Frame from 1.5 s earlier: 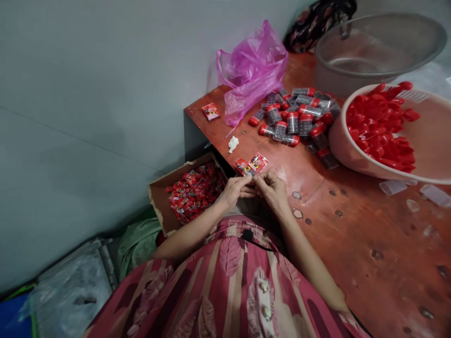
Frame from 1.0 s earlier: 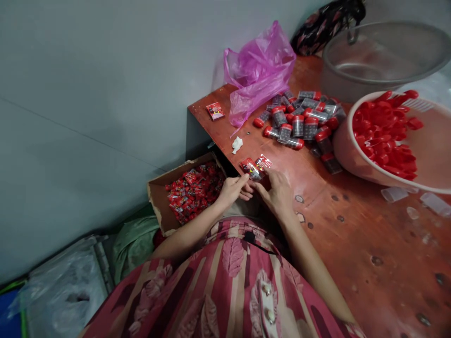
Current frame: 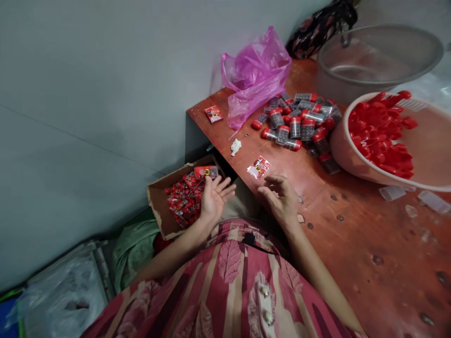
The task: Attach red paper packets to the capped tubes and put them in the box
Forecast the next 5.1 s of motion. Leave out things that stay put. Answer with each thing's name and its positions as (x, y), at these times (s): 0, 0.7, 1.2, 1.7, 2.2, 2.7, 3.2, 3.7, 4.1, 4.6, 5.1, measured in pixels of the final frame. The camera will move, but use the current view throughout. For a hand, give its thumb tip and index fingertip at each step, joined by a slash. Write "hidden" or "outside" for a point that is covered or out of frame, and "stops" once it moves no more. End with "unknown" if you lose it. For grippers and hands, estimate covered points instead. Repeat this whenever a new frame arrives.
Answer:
red paper packet: (259, 168) (262, 166) (267, 168) (268, 168) (264, 168) (252, 163) (252, 163) (261, 165) (269, 164) (270, 163) (266, 159)
red-capped tube: (329, 163) (329, 163) (329, 163) (331, 160) (283, 166) (286, 169) (266, 185) (268, 182) (272, 180) stops
left hand: (211, 176)/(227, 177) (259, 168)/(263, 165) (265, 167)/(268, 170) (270, 168)/(261, 176) (268, 169)/(261, 176) (255, 161)/(252, 168) (256, 160)/(252, 167) (264, 164)/(261, 170) (274, 170)/(270, 169) (276, 175)/(272, 181) (271, 170)/(269, 175)
right hand: (260, 188)/(267, 178) (276, 175)/(278, 171) (275, 168)/(279, 160) (321, 165)/(327, 162) (278, 173)/(274, 170) (279, 175)/(276, 176) (263, 192)/(261, 195) (265, 187)/(263, 191) (267, 186)/(265, 190) (267, 185)/(267, 192) (271, 186)/(273, 183)

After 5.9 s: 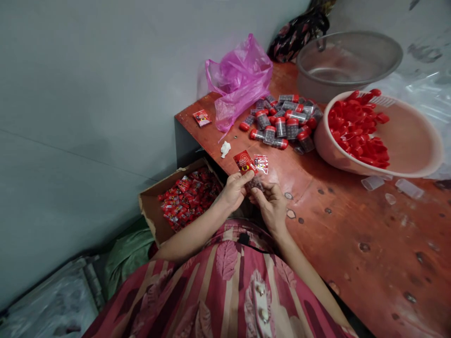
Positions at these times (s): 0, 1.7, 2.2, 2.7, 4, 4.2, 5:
red-capped tube: (306, 141) (306, 141) (306, 141) (306, 141) (283, 170) (271, 182) (270, 181)
left hand: (254, 171)/(261, 175) (219, 177)/(224, 175) (264, 170)/(262, 160) (270, 166)/(272, 160) (254, 160)/(253, 165) (258, 160)/(256, 163) (274, 170)/(267, 175)

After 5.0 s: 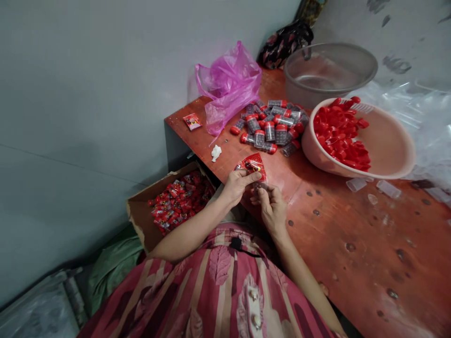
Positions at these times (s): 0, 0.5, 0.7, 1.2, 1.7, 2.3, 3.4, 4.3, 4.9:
red paper packet: (254, 168) (259, 169) (255, 168) (228, 172) hidden hidden hidden hidden hidden
red-capped tube: (259, 185) (261, 184) (258, 183) (237, 181) hidden hidden hidden hidden hidden
red paper packet: (239, 168) (239, 168) (239, 168) (239, 168) (242, 171) (246, 178) (238, 177) (239, 177) (244, 176)
red-capped tube: (259, 139) (259, 139) (259, 139) (259, 139) (259, 139) (259, 139) (255, 169) (271, 171) (252, 190)
left hand: (262, 174)/(256, 179) (266, 179)/(261, 185) (262, 176)/(260, 183) (232, 181)/(237, 182) (242, 174)/(243, 168) (248, 178)/(249, 177) (244, 175)/(243, 179) (245, 172)/(242, 176) (246, 171)/(245, 176)
right hand: (260, 190)/(260, 186) (263, 187)/(265, 187) (262, 188)/(263, 184) (255, 188)/(259, 185) (254, 186)/(254, 186) (249, 173)/(252, 166) (247, 175)/(252, 173) (266, 173)/(266, 177) (250, 195)/(252, 198)

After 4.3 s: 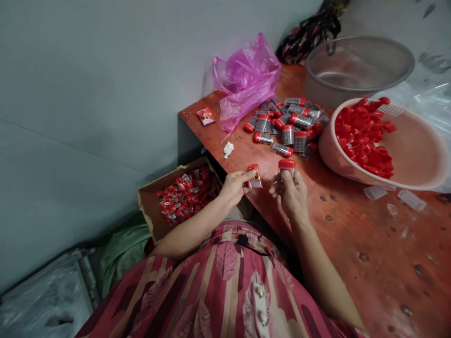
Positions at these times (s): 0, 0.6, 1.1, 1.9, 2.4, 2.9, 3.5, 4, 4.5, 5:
red paper packet: (254, 176) (260, 176) (266, 172) (261, 172) (257, 168) (261, 171) (265, 168) (265, 169) (261, 171) (257, 171)
red-capped tube: (286, 172) (264, 190) (270, 187) (265, 187) (262, 187) (263, 188) (267, 190) (266, 188) (267, 187) (260, 185)
left hand: (258, 171)/(254, 175) (261, 170)/(259, 175) (269, 182)/(265, 188) (270, 184)/(264, 195) (264, 177)/(263, 182) (266, 178)/(263, 184) (261, 175)/(271, 181) (269, 179)/(267, 186) (265, 182)/(258, 171) (254, 179)/(256, 180)
right hand: (281, 173)/(280, 177) (262, 195)/(263, 197) (264, 192)/(266, 195) (262, 191)/(261, 197) (265, 194)/(264, 190) (265, 195)/(267, 195) (269, 193)/(267, 196) (266, 195)/(260, 197) (266, 194)/(262, 194) (260, 195)/(262, 184)

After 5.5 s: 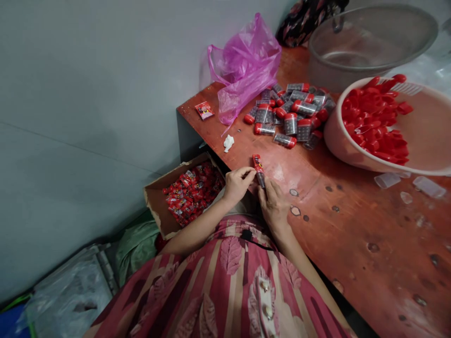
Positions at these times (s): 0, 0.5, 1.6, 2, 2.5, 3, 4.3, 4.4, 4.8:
left hand: (255, 172)/(257, 172) (255, 171)/(257, 174) (267, 170)/(265, 178) (269, 170)/(267, 177) (274, 178)/(275, 183) (267, 173)/(266, 182) (209, 117)/(207, 116) (209, 116)/(208, 117) (205, 112)/(206, 118)
right hand: (262, 188)/(263, 177) (262, 188)/(262, 177) (269, 184)/(267, 183) (269, 185)/(268, 185) (269, 188)/(268, 189) (268, 186)/(272, 182) (255, 188)/(257, 188) stops

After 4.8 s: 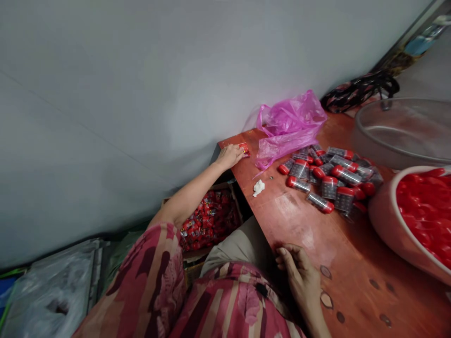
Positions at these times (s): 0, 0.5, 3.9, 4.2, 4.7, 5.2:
red paper packet: (243, 148) (242, 150) hidden (236, 295) (290, 274) (315, 278)
left hand: (244, 154)/(242, 157) (245, 156)/(244, 157) (261, 267)/(270, 294) unknown
right hand: (282, 250)/(281, 249) (282, 251)/(281, 249) (257, 317)/(260, 292) (185, 315)/(187, 289) (296, 250)/(303, 261) (312, 253)/(329, 257)

